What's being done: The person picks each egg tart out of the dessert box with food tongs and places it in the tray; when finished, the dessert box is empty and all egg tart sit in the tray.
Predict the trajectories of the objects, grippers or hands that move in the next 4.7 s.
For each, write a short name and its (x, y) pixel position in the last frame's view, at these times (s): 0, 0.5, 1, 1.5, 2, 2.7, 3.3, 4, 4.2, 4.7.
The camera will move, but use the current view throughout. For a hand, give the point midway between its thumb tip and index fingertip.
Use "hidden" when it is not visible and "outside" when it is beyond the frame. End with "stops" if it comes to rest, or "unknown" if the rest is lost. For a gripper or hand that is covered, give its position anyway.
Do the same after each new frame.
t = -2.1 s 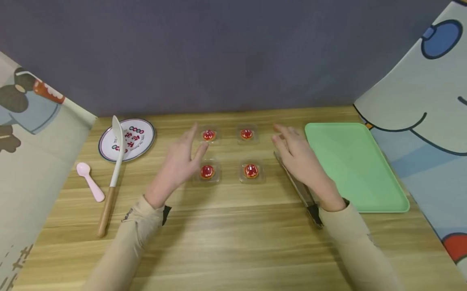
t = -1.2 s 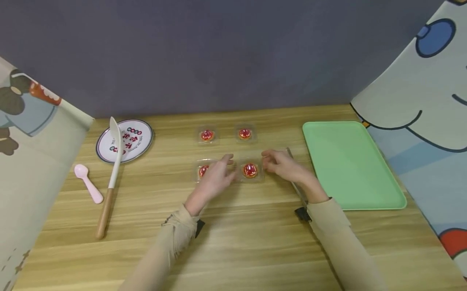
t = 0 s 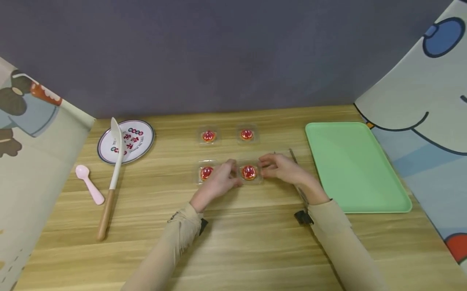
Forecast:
clear plastic dome lid: (250, 171) (249, 171) (249, 170) (249, 171) (249, 170) (251, 162) (262, 157) (271, 170) (275, 181) (277, 190)
left hand: (242, 172) (241, 172) (242, 172) (242, 172) (242, 171) (243, 164) (250, 171) (261, 176) (264, 178) (268, 190)
right hand: (262, 166) (262, 166) (262, 167) (262, 166) (262, 165) (266, 157) (278, 158) (288, 169) (288, 171) (288, 183)

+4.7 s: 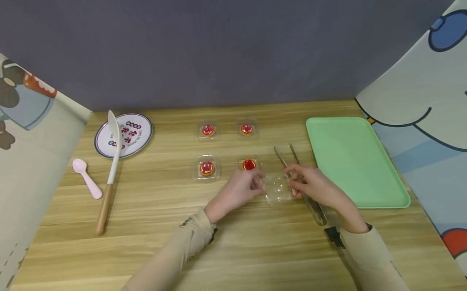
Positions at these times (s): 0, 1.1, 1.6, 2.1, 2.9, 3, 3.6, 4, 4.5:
left hand: (268, 187) (260, 182) (218, 161) (193, 156) (194, 167) (195, 168) stops
right hand: (289, 179) (288, 175) (277, 159) (231, 149) (218, 157) stops

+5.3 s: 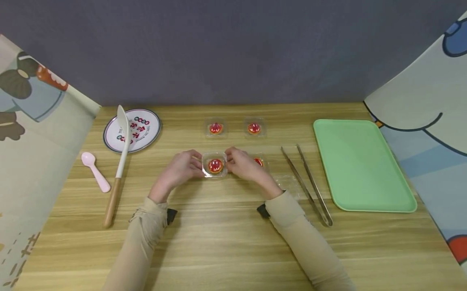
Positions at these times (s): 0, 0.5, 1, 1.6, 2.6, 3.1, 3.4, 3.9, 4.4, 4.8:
clear plastic dome lid: (215, 165) (215, 164) (214, 164) (212, 164) (211, 162) (200, 155) (189, 151) (178, 150) (177, 156) (177, 160)
left hand: (204, 168) (204, 168) (204, 168) (203, 167) (202, 166) (189, 158) (177, 154) (165, 150) (163, 152) (164, 157)
right hand: (227, 158) (227, 158) (227, 159) (224, 160) (223, 158) (212, 151) (203, 147) (192, 148) (189, 149) (188, 154)

